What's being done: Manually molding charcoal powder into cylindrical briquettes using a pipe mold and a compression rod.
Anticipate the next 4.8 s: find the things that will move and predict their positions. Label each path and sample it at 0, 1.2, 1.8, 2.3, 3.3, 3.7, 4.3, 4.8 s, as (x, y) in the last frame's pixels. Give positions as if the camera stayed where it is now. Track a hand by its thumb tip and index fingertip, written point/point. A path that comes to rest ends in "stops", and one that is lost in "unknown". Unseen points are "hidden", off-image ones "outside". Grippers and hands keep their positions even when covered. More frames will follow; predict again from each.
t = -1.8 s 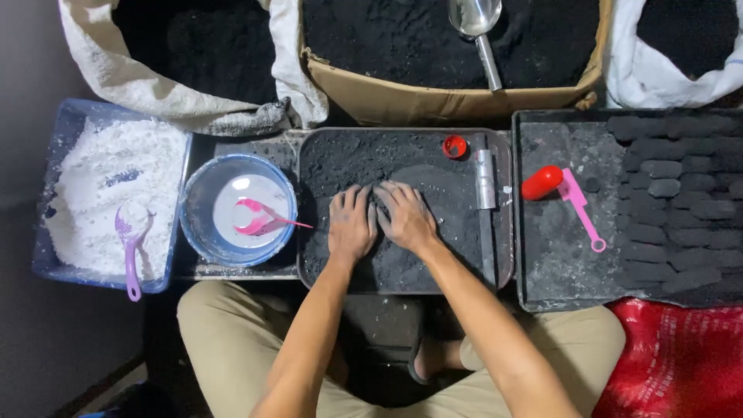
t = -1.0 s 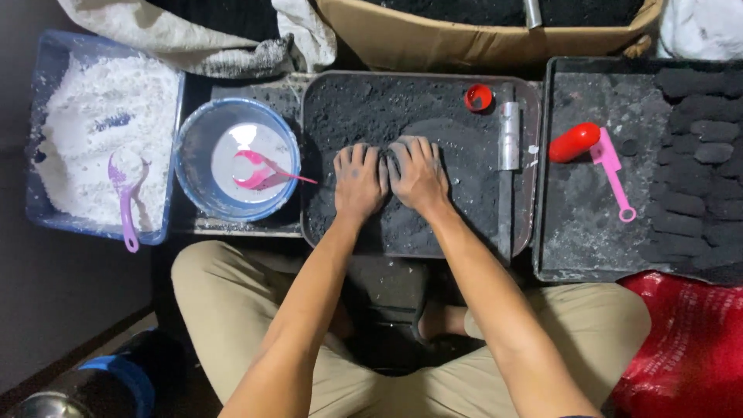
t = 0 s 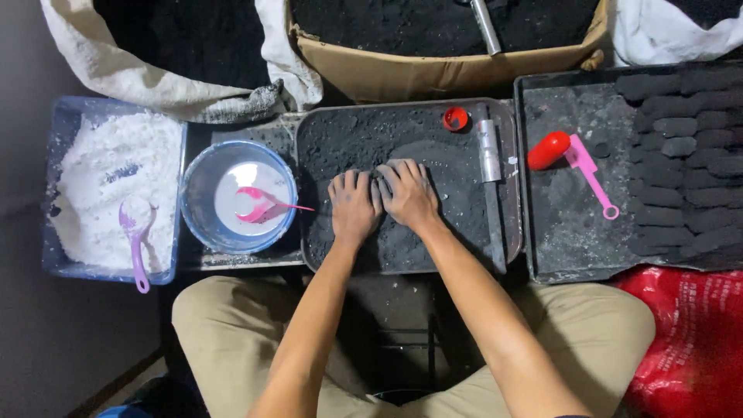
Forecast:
left hand: (373, 185)/(367, 181) (372, 189)/(367, 180) (380, 182)/(373, 158) (375, 182)/(371, 192) (374, 186)/(372, 165) (372, 184)/(373, 169) (372, 184)/(371, 170) (371, 184)/(363, 162)
right hand: (378, 181)/(380, 169) (382, 187)/(384, 172) (376, 215)/(380, 175) (375, 215)/(387, 166) (381, 214)/(380, 177) (384, 209)/(382, 178) (382, 201)/(382, 184) (380, 188)/(371, 170)

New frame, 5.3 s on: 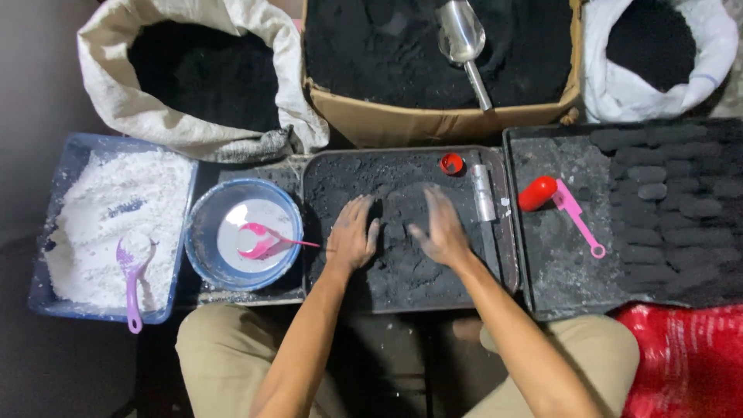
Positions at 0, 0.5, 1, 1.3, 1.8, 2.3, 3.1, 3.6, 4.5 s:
clump of damp charcoal mixture: (390, 223) (374, 224) (377, 227) (379, 229) (380, 232) (379, 231) (399, 230) (403, 229) (393, 223)
left hand: (377, 221)/(371, 200) (374, 215)/(373, 204) (379, 222)/(375, 211) (375, 218)/(372, 221) (377, 216)/(375, 211) (377, 223)/(373, 223) (400, 242)/(391, 213) (399, 239)/(388, 214) (369, 213)/(381, 198)
right hand: (406, 228)/(424, 190) (374, 224)/(376, 225) (380, 253)/(383, 229) (379, 255)/(380, 213) (379, 269)/(382, 211) (390, 251)/(380, 221) (425, 229)/(420, 217) (428, 225)/(423, 215) (417, 212)/(415, 215)

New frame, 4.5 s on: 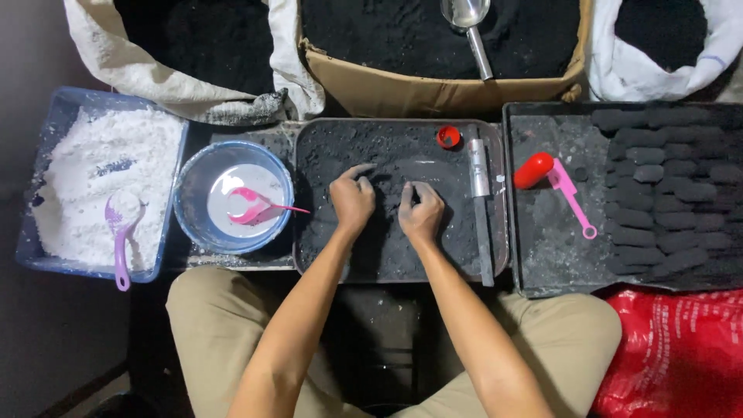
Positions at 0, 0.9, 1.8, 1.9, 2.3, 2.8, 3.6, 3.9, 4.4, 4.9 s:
clump of damp charcoal mixture: (384, 195) (383, 201) (380, 201) (376, 203) (375, 207) (374, 209) (375, 209) (372, 207) (376, 208) (368, 197)
left hand: (360, 183)/(373, 168) (389, 201)/(385, 174) (379, 221)/(370, 178) (379, 222)/(367, 181) (372, 228)/(370, 192) (374, 204)/(369, 191) (375, 207)/(368, 192) (379, 209)/(366, 185) (373, 202)/(368, 191) (371, 204)/(358, 170)
right hand: (410, 185)/(407, 188) (387, 202)/(384, 188) (396, 192)/(396, 176) (385, 198)/(383, 181) (380, 195)/(380, 193) (383, 208)/(380, 196) (386, 210)/(378, 197) (376, 238)/(375, 206) (381, 231)/(380, 192) (366, 196)/(357, 176)

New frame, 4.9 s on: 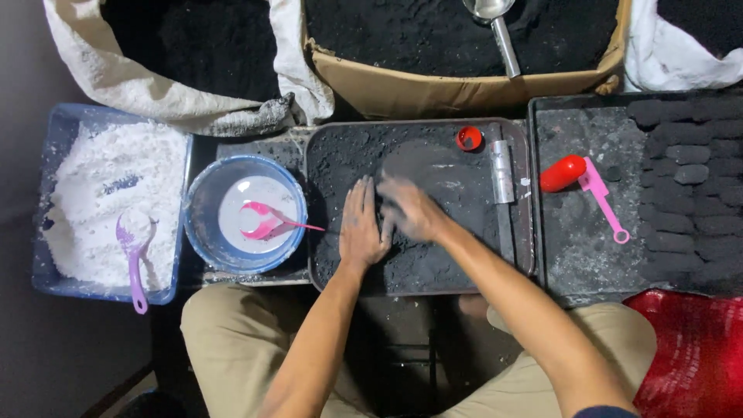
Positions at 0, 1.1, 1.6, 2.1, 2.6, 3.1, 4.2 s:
left hand: (389, 218)/(374, 181) (382, 208)/(380, 187) (380, 207)/(382, 189) (382, 209)/(380, 191) (378, 206)/(375, 192) (379, 213)/(375, 190) (377, 211)/(372, 203)
right hand: (383, 208)/(372, 188) (381, 217)/(382, 203) (453, 195)/(462, 168) (412, 226)/(428, 187) (379, 205)/(373, 187) (399, 197)/(397, 178) (395, 193)/(389, 193)

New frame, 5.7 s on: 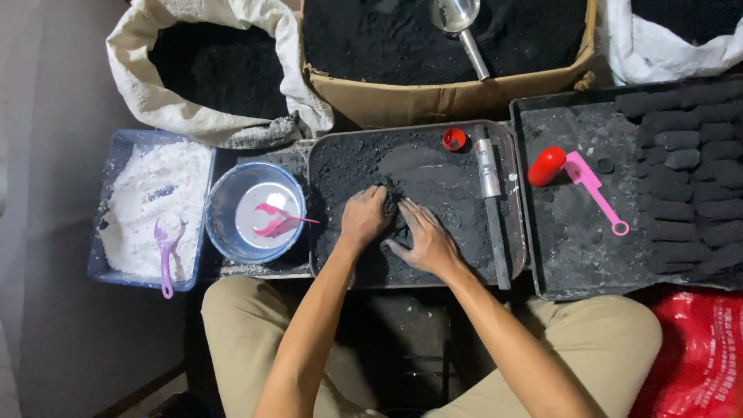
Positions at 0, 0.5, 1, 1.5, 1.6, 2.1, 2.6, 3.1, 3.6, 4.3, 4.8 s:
clump of damp charcoal mixture: (389, 209) (385, 216) (382, 214) (383, 213) (382, 213) (369, 218) (372, 215) (371, 213) (370, 214) (370, 213) (376, 217)
left hand: (389, 209)/(383, 198) (385, 221)/(369, 198) (379, 226)/(369, 199) (379, 226)/(368, 201) (379, 227)/(368, 202) (363, 214)/(361, 203) (363, 211)/(363, 202) (366, 211)/(359, 189) (364, 213)/(346, 184) (361, 207)/(362, 199) (360, 207)/(360, 198)
right hand: (387, 243)/(398, 206) (391, 238)/(398, 206) (383, 248)/(392, 204) (378, 250)/(392, 209) (377, 250)/(391, 209) (379, 255)/(369, 213) (379, 247)/(368, 200) (372, 214)/(364, 206) (354, 180)/(356, 162) (367, 199)/(369, 206) (375, 215)/(380, 197)

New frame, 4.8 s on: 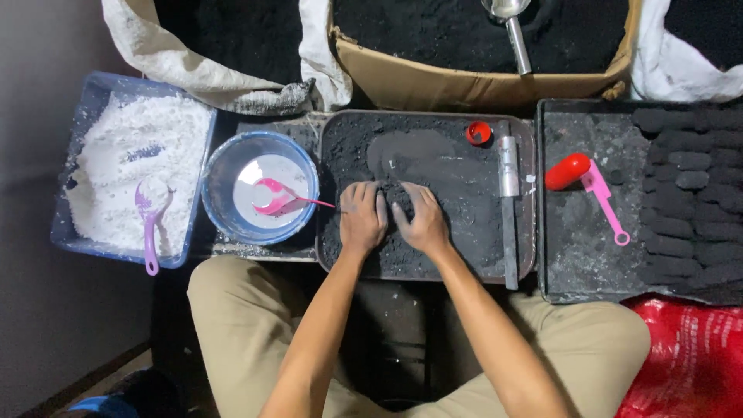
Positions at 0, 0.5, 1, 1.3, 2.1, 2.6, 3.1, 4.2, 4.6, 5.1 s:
silver pipe mold: (509, 166) (509, 166) (509, 166) (509, 166) (509, 166) (509, 166) (509, 166) (388, 157) (422, 175) (438, 210)
dark compression rod: (509, 204) (509, 204) (509, 204) (509, 204) (509, 204) (511, 208) (510, 214) (492, 248) (507, 215) (525, 213)
left hand: (380, 194)/(379, 184) (384, 195)/(379, 184) (369, 198)/(376, 200) (409, 202)/(405, 176) (402, 211)/(399, 180) (421, 227)/(401, 191) (513, 182)/(474, 175) (404, 185)/(390, 145) (447, 189)/(442, 173) (444, 227)/(436, 206)
right hand: (395, 204)/(401, 185) (429, 210)/(422, 210) (426, 201)/(419, 195) (431, 192)/(429, 183) (427, 187)/(423, 188) (496, 204)/(524, 194) (516, 214)/(526, 200) (487, 248)/(495, 230) (504, 216)/(514, 196) (491, 192)/(487, 182)

